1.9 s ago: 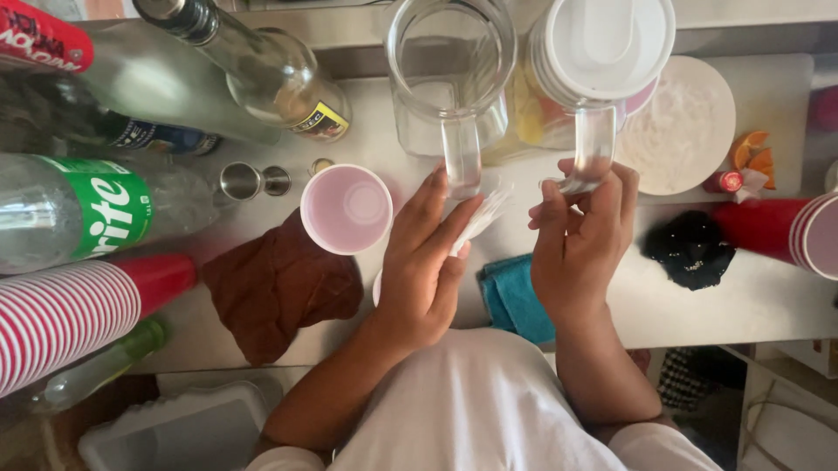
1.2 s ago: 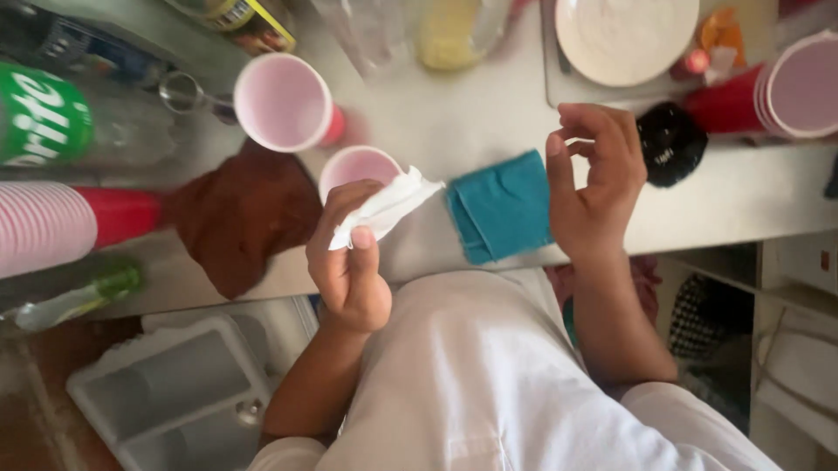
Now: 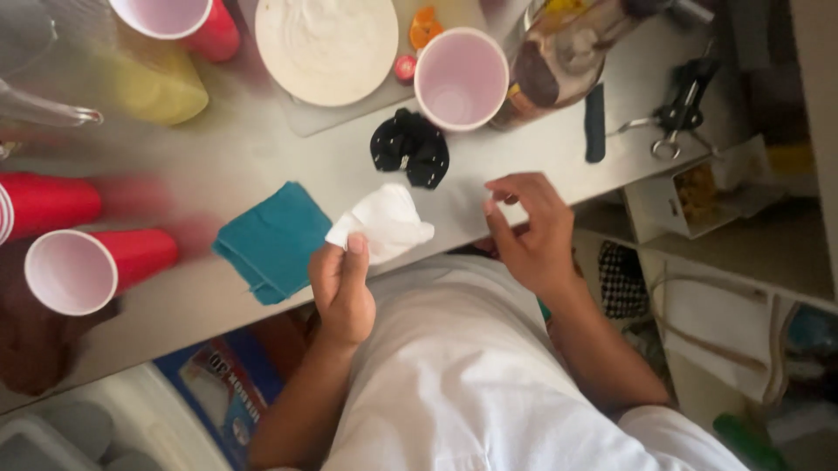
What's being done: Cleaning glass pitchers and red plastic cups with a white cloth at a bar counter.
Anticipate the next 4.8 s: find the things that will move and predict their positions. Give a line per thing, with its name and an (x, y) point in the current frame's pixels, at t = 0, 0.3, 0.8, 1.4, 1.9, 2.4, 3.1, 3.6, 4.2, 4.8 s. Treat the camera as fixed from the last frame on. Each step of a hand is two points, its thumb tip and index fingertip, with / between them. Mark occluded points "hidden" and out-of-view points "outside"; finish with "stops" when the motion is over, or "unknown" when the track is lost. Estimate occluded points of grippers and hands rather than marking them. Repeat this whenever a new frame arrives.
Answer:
white cloth wipe: (384, 222) (353, 253) (201, 342) (18, 442) outside (182, 237) (252, 243) (307, 184) (345, 158) (345, 154)
red plastic cup: (99, 267) (99, 267) (99, 267) (109, 250) (224, 251) (328, 236) (330, 224) (326, 197) (331, 170) (355, 159)
left hand: (354, 240)/(377, 228) (327, 264)/(356, 251) (198, 361)/(202, 336) (18, 458)/(19, 437) outside/(5, 352) (166, 260)/(196, 234) (315, 305)/(243, 204) (317, 234)/(289, 158) (348, 210)/(349, 161) (333, 190)/(335, 143)
right hand: (488, 203)/(488, 184) (461, 208)/(460, 190) (267, 262)/(252, 241) (67, 317)/(47, 257) (168, 301)/(176, 235) (322, 268)/(332, 229) (326, 288)/(343, 261) (326, 236)/(314, 217) (378, 197)/(348, 184) (400, 186)/(366, 160)

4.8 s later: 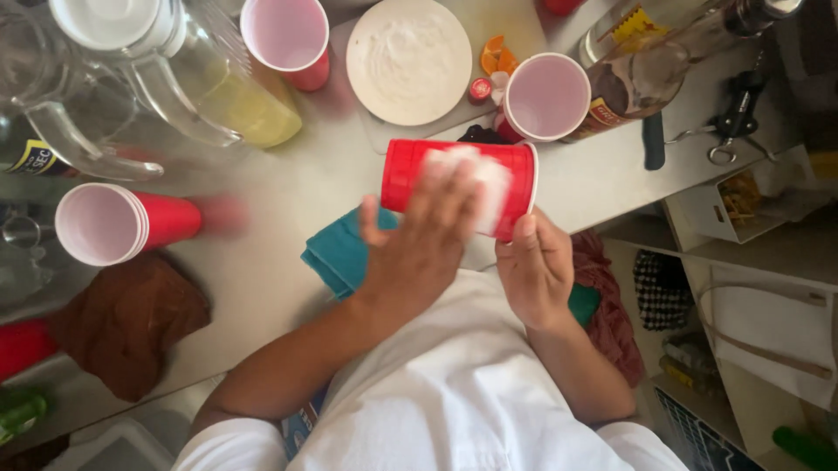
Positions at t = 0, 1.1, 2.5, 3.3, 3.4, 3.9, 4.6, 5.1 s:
white cloth wipe: (471, 187) (480, 185) (479, 179) (475, 170) (461, 160) (473, 172) (500, 195) (495, 194)
red plastic cup: (458, 187) (481, 180) (472, 202) (478, 196) (474, 195) (484, 211) (500, 214) (504, 215)
left hand: (452, 219)/(470, 179) (453, 224)/(478, 182) (465, 212)/(479, 160) (459, 207)/(477, 163) (455, 203)/(469, 153) (460, 215)/(476, 163) (473, 228)/(503, 186) (464, 223)/(499, 184)
right hand: (533, 216)/(491, 192) (543, 220)/(503, 199) (531, 221)/(498, 201) (517, 228)/(499, 200) (503, 234)/(487, 193) (552, 216)/(508, 190) (588, 219)/(512, 186) (597, 243)/(518, 193)

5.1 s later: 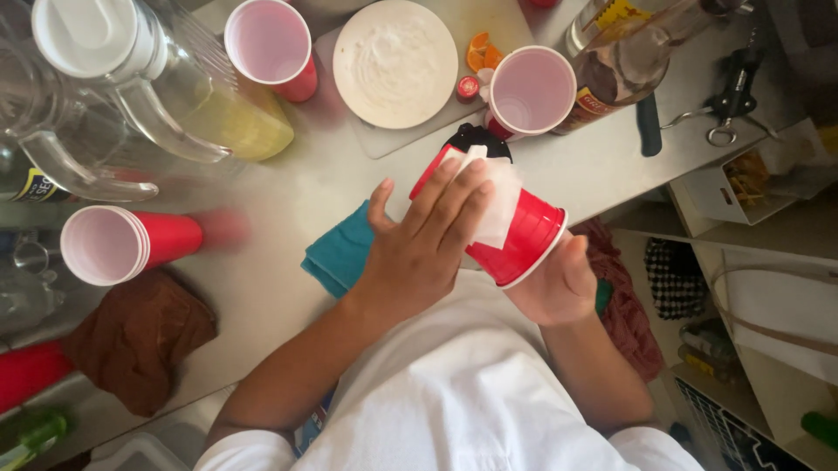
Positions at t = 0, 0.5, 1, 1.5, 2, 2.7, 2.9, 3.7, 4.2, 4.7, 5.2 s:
white cloth wipe: (483, 196) (487, 186) (524, 232) (537, 239) (534, 230) (510, 227) (476, 197) (507, 207) (511, 216) (520, 233) (514, 231)
red plastic cup: (492, 217) (506, 213) (497, 199) (505, 193) (498, 192) (492, 188) (472, 215) (488, 196) (498, 184) stops
left hand: (455, 227)/(485, 187) (446, 224)/(486, 179) (482, 257)/(519, 223) (495, 261)/(533, 228) (489, 256)/(527, 225) (474, 246)/(508, 221) (454, 214)/(484, 186) (476, 229)/(511, 201) (476, 245)/(517, 214) (483, 253)/(525, 230) (480, 251)/(519, 226)
right hand: (588, 240)/(507, 194) (582, 227)/(526, 186) (610, 230)/(523, 207) (614, 212)/(525, 183) (609, 210)/(530, 184) (595, 195)/(518, 177) (562, 210)/(494, 191) (556, 240)/(526, 211) (591, 217)/(542, 212) (604, 212)/(548, 185) (597, 210)/(541, 181)

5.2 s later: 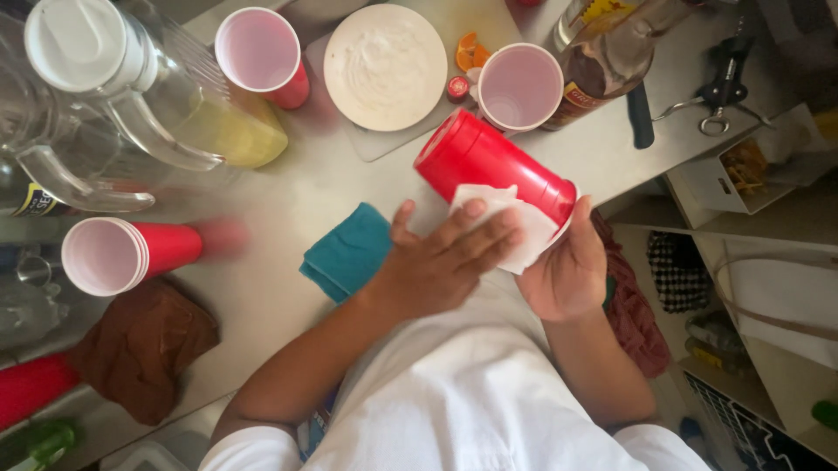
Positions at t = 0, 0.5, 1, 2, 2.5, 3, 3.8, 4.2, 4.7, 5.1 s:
white cloth wipe: (508, 225) (495, 231) (467, 204) (471, 239) (470, 267) (439, 267) (429, 253) (415, 239) (399, 209) (359, 196)
red plastic cup: (494, 179) (482, 195) (470, 220) (476, 248) (494, 271) (464, 273) (454, 262) (441, 246) (375, 203) (390, 219)
left hand: (475, 246)/(512, 219) (478, 260)/(500, 229) (462, 223)/(485, 200) (483, 284)/(486, 244) (499, 307)/(482, 271) (469, 308)/(442, 270) (458, 299)/(425, 244) (445, 298)/(408, 230) (432, 288)/(395, 206) (402, 297)/(355, 181)
right hand: (590, 201)/(533, 174) (578, 201)/(531, 196) (564, 227)/(501, 206) (520, 294)/(493, 270) (543, 295)/(503, 270) (515, 296)/(476, 260) (511, 283)/(464, 236) (503, 243)/(457, 223) (452, 204)/(401, 191) (452, 237)/(409, 205)

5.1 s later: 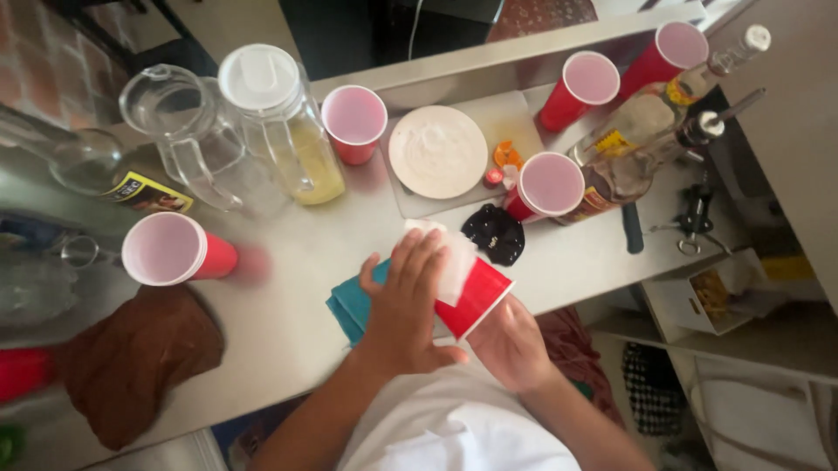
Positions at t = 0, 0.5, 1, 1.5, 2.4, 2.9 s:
white cloth wipe: (445, 259) (449, 240) (458, 253) (450, 248) (452, 250) (468, 276)
red plastic cup: (456, 284) (459, 263) (472, 279) (470, 280) (475, 263) (456, 246)
left hand: (471, 350)/(440, 247) (478, 328)/(450, 235) (482, 346)/(461, 247) (484, 349)/(453, 240) (484, 329)/(458, 248) (471, 300)/(481, 272)
right hand: (511, 306)/(470, 275) (531, 276)/(472, 247) (489, 324)/(481, 267) (528, 282)/(479, 260) (544, 265)/(504, 252) (532, 259)/(481, 246)

